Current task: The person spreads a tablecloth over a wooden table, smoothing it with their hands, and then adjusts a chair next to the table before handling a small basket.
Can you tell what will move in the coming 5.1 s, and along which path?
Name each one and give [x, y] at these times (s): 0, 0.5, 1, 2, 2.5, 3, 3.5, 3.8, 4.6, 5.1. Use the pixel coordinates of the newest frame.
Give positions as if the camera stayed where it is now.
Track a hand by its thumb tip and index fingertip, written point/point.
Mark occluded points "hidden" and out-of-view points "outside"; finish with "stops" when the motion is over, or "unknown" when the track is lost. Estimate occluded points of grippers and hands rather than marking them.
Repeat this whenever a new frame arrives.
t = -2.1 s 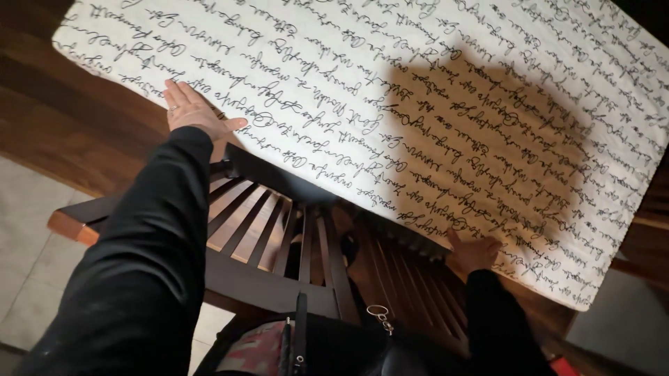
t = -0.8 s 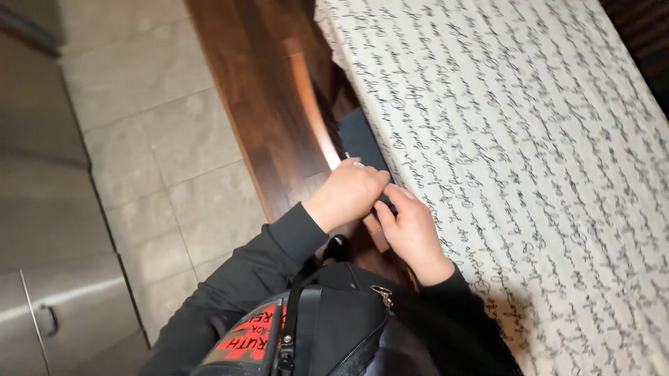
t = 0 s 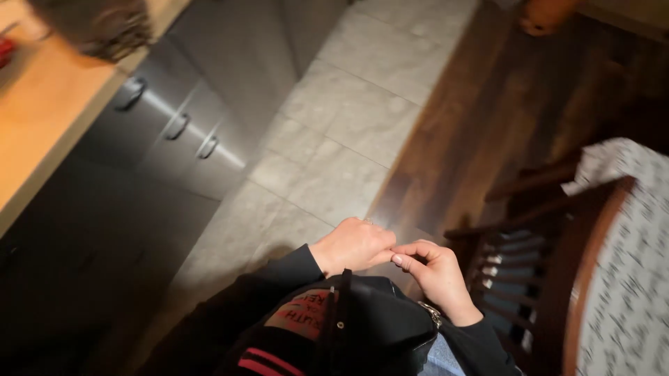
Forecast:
brown fabric-lined basket with wicker handles: [89, 16] [89, 16] [89, 16] outside outside [340, 49] [488, 80] [590, 101] outside outside
left hand: [395, 254]/[378, 248] [312, 230]/[300, 233] [264, 169]/[254, 157] [123, 20]/[136, 22] [215, 61]/[236, 68] [329, 106]/[345, 122] [437, 128]/[436, 148] [514, 115]/[495, 152] [550, 219]/[540, 226] [550, 251]/[542, 255]
right hand: [394, 259]/[392, 254] [318, 230]/[316, 226] [311, 192]/[306, 187] [268, 133]/[265, 132] [294, 126]/[292, 125] [371, 133]/[387, 126] [471, 126]/[462, 130] [569, 155]/[561, 155] outside outside

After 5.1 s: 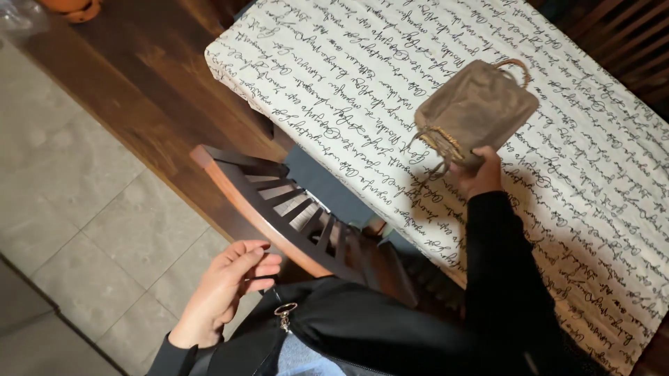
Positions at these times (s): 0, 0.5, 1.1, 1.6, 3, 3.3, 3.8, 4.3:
left hand: [262, 250]/[269, 247] [277, 251]/[281, 254] [277, 252]/[284, 250] [265, 274]/[274, 267] outside outside outside outside
right hand: [473, 153]/[463, 152] [482, 142]/[483, 135] [481, 166]/[474, 160] [303, 239]/[287, 239] outside outside outside outside

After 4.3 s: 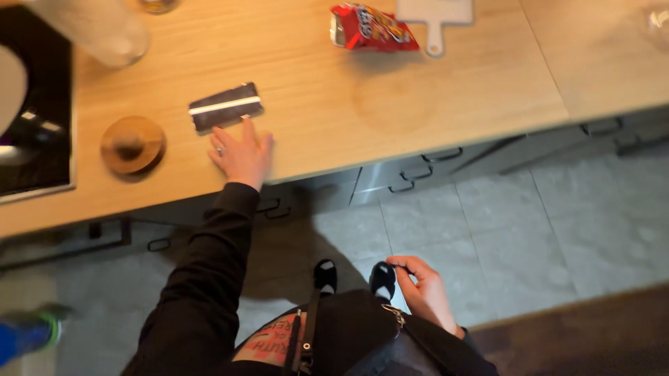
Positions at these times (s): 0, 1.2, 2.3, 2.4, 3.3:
black smartphone: [226, 107] [210, 83] [210, 83] hidden hidden
left hand: [266, 135]/[246, 120] [236, 182]/[212, 152] [155, 198]/[161, 172] [149, 182]/[151, 164] [146, 205]/[164, 172]
right hand: [398, 269]/[387, 263] outside/[356, 366] outside/[202, 365] outside/[201, 368] [253, 305]/[254, 295]

